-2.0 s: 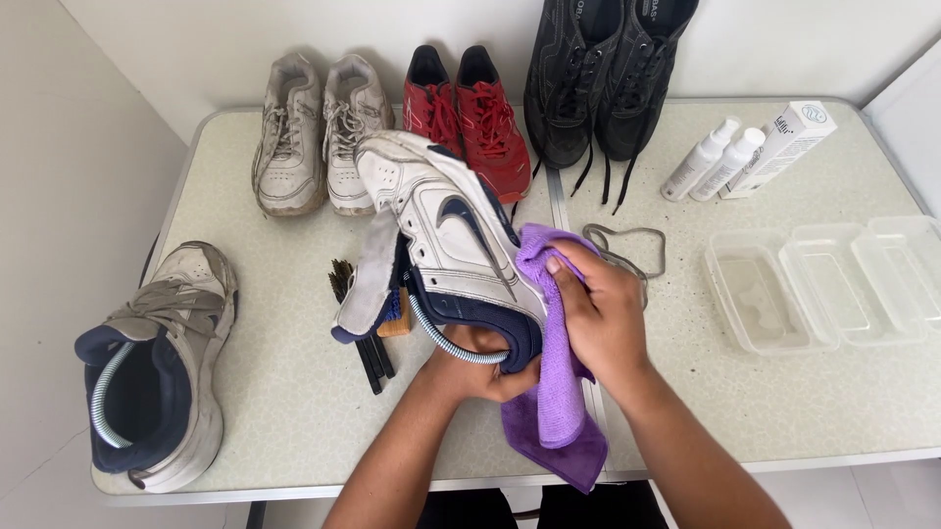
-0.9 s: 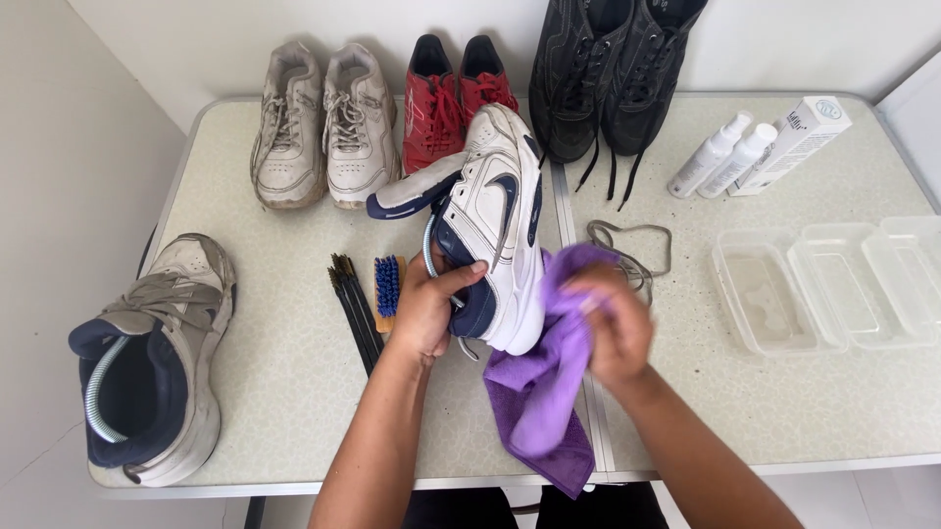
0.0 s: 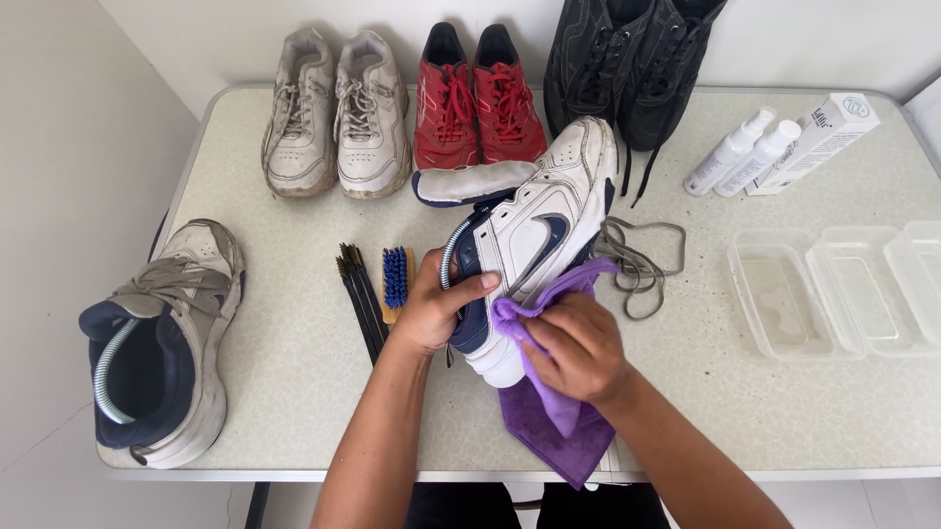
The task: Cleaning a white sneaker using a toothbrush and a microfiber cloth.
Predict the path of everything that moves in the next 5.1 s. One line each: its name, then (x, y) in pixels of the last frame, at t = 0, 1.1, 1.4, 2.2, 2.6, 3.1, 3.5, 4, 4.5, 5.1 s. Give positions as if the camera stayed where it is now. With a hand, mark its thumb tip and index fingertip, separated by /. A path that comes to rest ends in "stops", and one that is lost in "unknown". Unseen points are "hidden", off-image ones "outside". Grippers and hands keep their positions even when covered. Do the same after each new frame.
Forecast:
white and navy unlaced sneaker: (526, 242) (524, 239) (521, 237) (512, 233) (495, 219) (527, 240) (505, 224) (495, 216) (529, 245) (500, 220)
purple microfiber cloth: (551, 385) (568, 362) (565, 349) (568, 361) (563, 352) (570, 351) (564, 360) (562, 353) (600, 310) (563, 322)
left hand: (505, 277)/(499, 271) (509, 266)/(497, 271) (501, 265)/(490, 271) (496, 263)/(486, 266) (483, 252)/(471, 248) (509, 272)/(494, 267) (493, 266)/(480, 269) (476, 253)/(464, 256) (505, 283)/(485, 273) (481, 275)/(470, 281)
right hand: (522, 329)/(524, 326) (547, 291)/(533, 286) (536, 343)/(522, 332) (547, 299)/(531, 297) (563, 308)/(549, 298) (570, 283)/(569, 274) (536, 315)/(522, 314) (569, 324)/(561, 312) (657, 218)/(667, 201) (544, 309)/(522, 298)

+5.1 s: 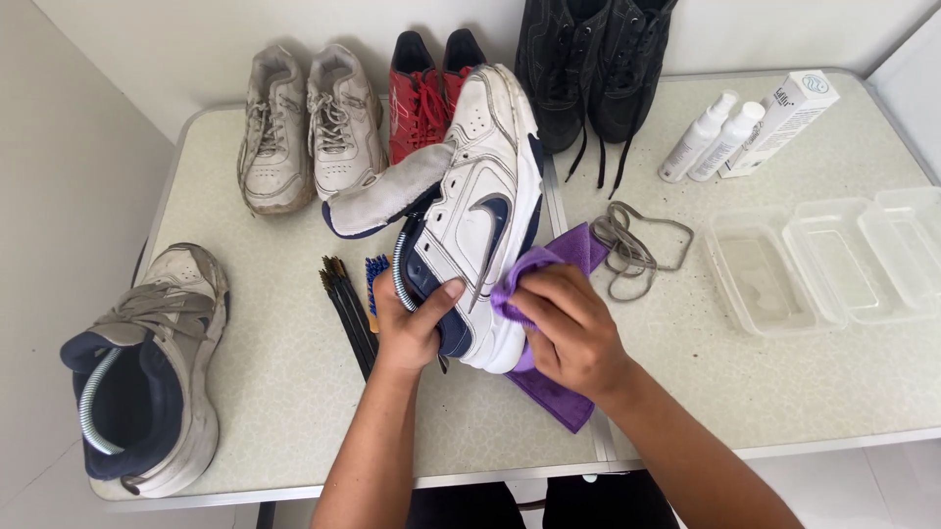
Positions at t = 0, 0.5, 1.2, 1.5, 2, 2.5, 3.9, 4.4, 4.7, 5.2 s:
white and navy unlaced sneaker: (475, 220) (486, 222) (505, 248) (510, 250) (471, 219) (472, 223) (516, 235) (508, 240) (517, 269) (530, 275)
purple microfiber cloth: (544, 316) (568, 333) (568, 210) (566, 231) (552, 247) (592, 301) (617, 268) (686, 211) (665, 145) (626, 183)
left hand: (461, 276)/(450, 283) (467, 282)/(453, 289) (485, 299)/(465, 311) (490, 303)/(471, 319) (464, 284)/(451, 295) (450, 272)/(438, 272) (489, 316)/(471, 328) (479, 306)/(460, 311) (468, 330)/(468, 291) (475, 315)/(472, 270)
right hand: (524, 304)/(503, 296) (603, 285)/(593, 274) (568, 138)/(557, 124) (583, 189)/(569, 182) (524, 310)/(514, 301) (653, 256)/(642, 246) (630, 105)/(613, 129) (784, 146)/(721, 120) (689, 136)/(686, 134) (632, 133)/(636, 129)

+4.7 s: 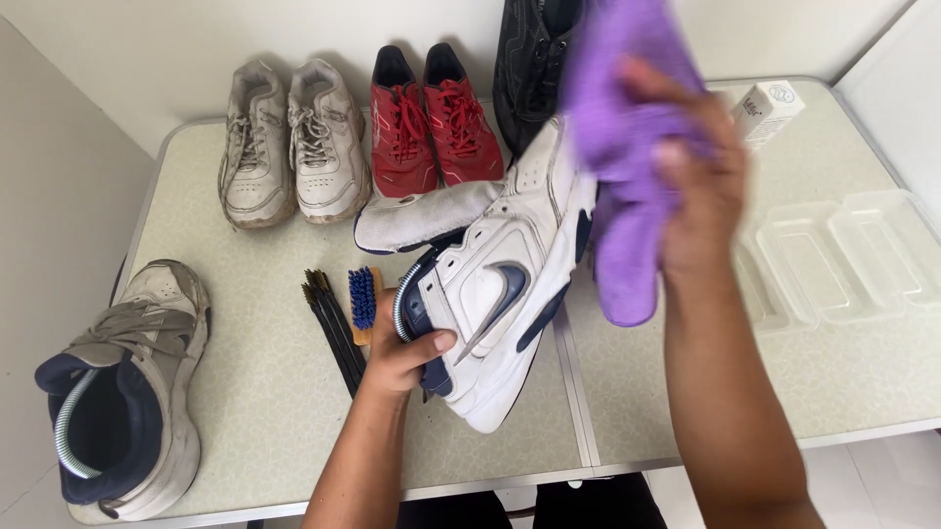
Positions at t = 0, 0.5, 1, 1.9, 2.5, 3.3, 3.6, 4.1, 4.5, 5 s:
white and navy unlaced sneaker: (497, 276) (509, 282) (488, 279) (442, 290) (473, 291) (458, 292) (448, 287) (436, 268) (433, 278) (441, 293)
purple microfiber cloth: (629, 154) (594, 192) (553, 255) (513, 274) (566, 325) (517, 320) (511, 323) (501, 344) (528, 314) (492, 353)
left hand: (449, 338)/(450, 299) (456, 323)/(453, 279) (508, 322)/(456, 232) (462, 336)/(427, 293) (451, 343)/(426, 294) (395, 292)/(427, 250) (388, 280)/(424, 249) (357, 261)/(396, 255) (372, 277)/(396, 265) (377, 291)/(422, 260)
right hand: (651, 146)/(648, 144) (598, 144)/(601, 140) (585, 219)/(587, 212) (508, 319)/(522, 241) (598, 206)/(568, 201) (533, 287)/(521, 247) (527, 289)/(517, 266) (524, 298)/(517, 298) (536, 256)/(541, 199) (510, 313)/(509, 295)

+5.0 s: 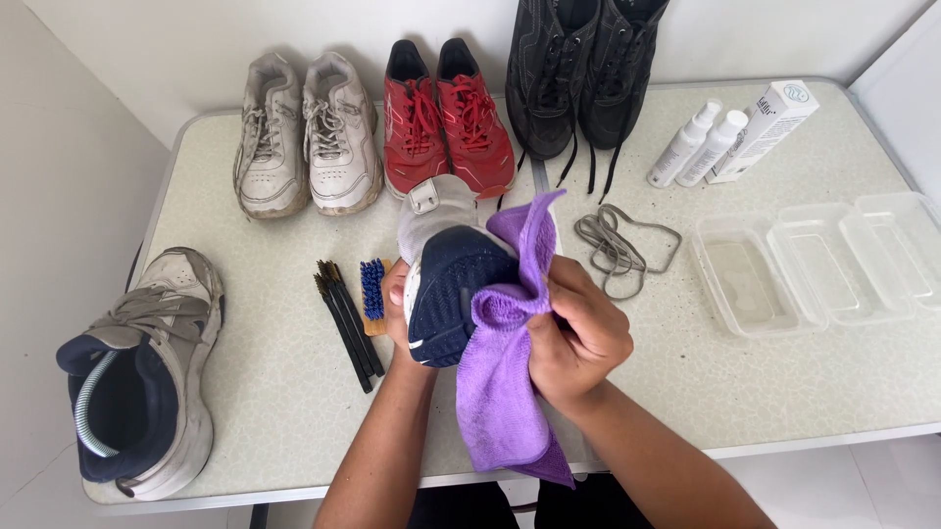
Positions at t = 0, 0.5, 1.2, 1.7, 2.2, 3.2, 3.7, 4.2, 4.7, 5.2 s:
white and navy unlaced sneaker: (453, 287) (504, 275) (491, 281) (445, 278) (478, 270) (439, 295) (478, 272) (512, 276) (454, 269) (464, 258)
purple microfiber cloth: (506, 345) (544, 356) (553, 347) (515, 352) (518, 359) (524, 340) (531, 351) (542, 361) (551, 329) (527, 335)
left hand: (390, 283)/(435, 253) (439, 291)/(467, 227) (481, 304)/(487, 241) (458, 296)/(464, 259) (392, 265)/(427, 232) (484, 305)/(460, 266) (473, 295)/(457, 243) (432, 300)/(437, 257) (403, 290)/(416, 257) (345, 281)/(366, 254)
right hand: (525, 306)/(523, 289) (559, 342)/(585, 344) (604, 310)/(612, 298) (519, 322)/(494, 310) (558, 339)/(539, 337) (502, 330)/(481, 311) (559, 331)/(538, 311) (600, 324)/(587, 310) (532, 337)/(502, 299) (540, 305)/(529, 282)

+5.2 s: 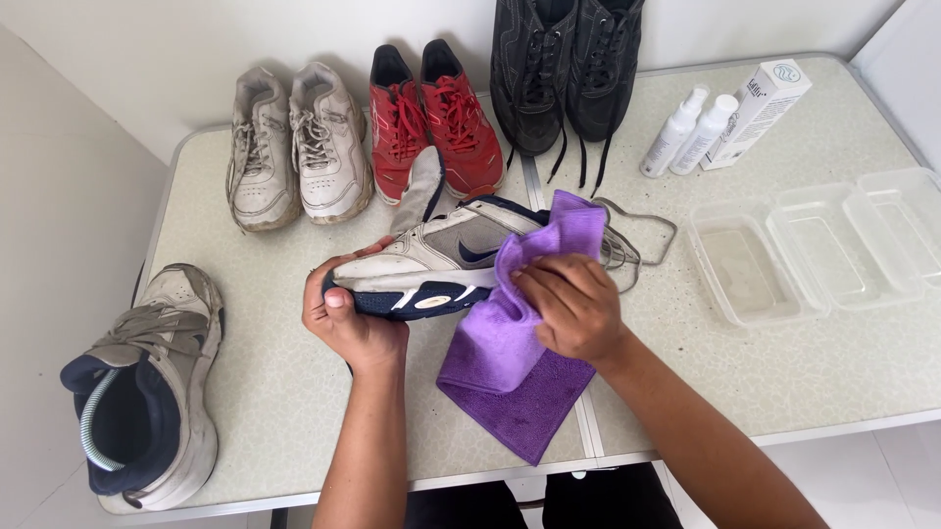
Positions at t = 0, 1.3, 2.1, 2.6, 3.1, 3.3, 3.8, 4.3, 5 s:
white and navy unlaced sneaker: (448, 262) (543, 229) (529, 240) (494, 223) (463, 209) (470, 211) (460, 212) (476, 217) (503, 229)
purple microfiber cloth: (518, 335) (637, 264) (679, 233) (573, 249) (554, 297) (562, 256) (533, 277) (531, 245) (578, 291)
left hand: (328, 292)/(352, 263) (468, 314)/(461, 233) (501, 286)/(456, 224) (498, 276)/(439, 227) (466, 263)/(412, 229) (474, 263)/(419, 226) (461, 257)/(411, 226) (490, 272)/(429, 226) (495, 276)/(439, 226)
right hand: (528, 305)/(517, 282) (685, 220)/(692, 211) (703, 245)/(767, 224) (561, 251)/(545, 223) (548, 289)/(534, 264) (571, 254)/(574, 219) (530, 261)/(509, 246) (535, 232)/(514, 203) (580, 267)/(568, 245)

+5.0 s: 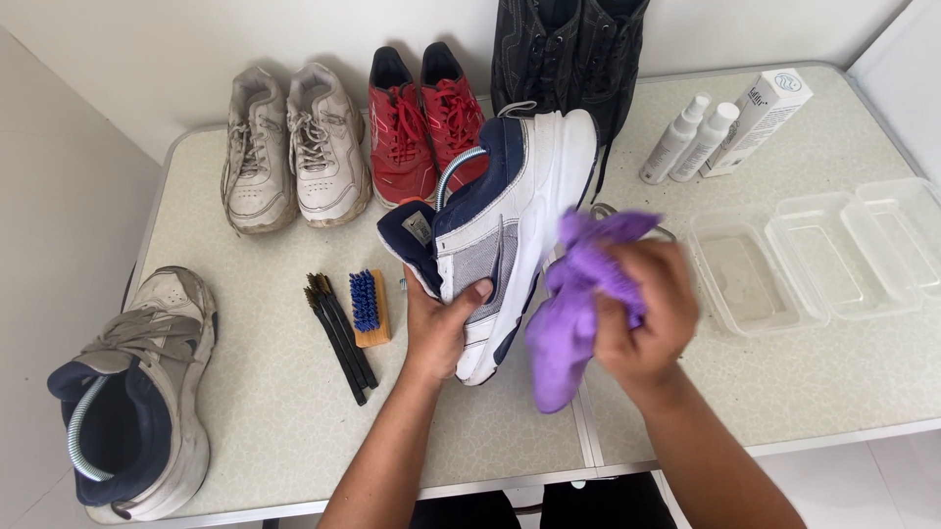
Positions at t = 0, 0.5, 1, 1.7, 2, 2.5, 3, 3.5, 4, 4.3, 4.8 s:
white and navy unlaced sneaker: (503, 235) (473, 220) (481, 232) (488, 256) (507, 257) (487, 258) (492, 262) (507, 258) (503, 279) (506, 270) (483, 263)
purple microfiber cloth: (579, 298) (529, 287) (600, 221) (600, 260) (632, 284) (617, 273) (616, 294) (665, 299) (637, 321) (682, 306) (602, 290)
left hand: (495, 283)/(438, 230) (480, 274)/(414, 227) (481, 286)/(421, 235) (483, 305)/(465, 270) (483, 309)/(470, 282) (492, 315)/(457, 269) (491, 319)/(457, 278) (487, 322)/(456, 281) (487, 319)/(465, 281) (485, 317)/(473, 289) (484, 319)/(467, 285)
right hand: (581, 275)/(569, 252) (521, 277)/(503, 253) (606, 175)/(630, 97) (606, 178)/(620, 172) (662, 161)/(668, 143) (615, 246)/(616, 167) (653, 192)/(653, 164) (730, 216)/(661, 170) (641, 236)/(649, 188) (725, 179)/(705, 122) (600, 215)/(608, 200)

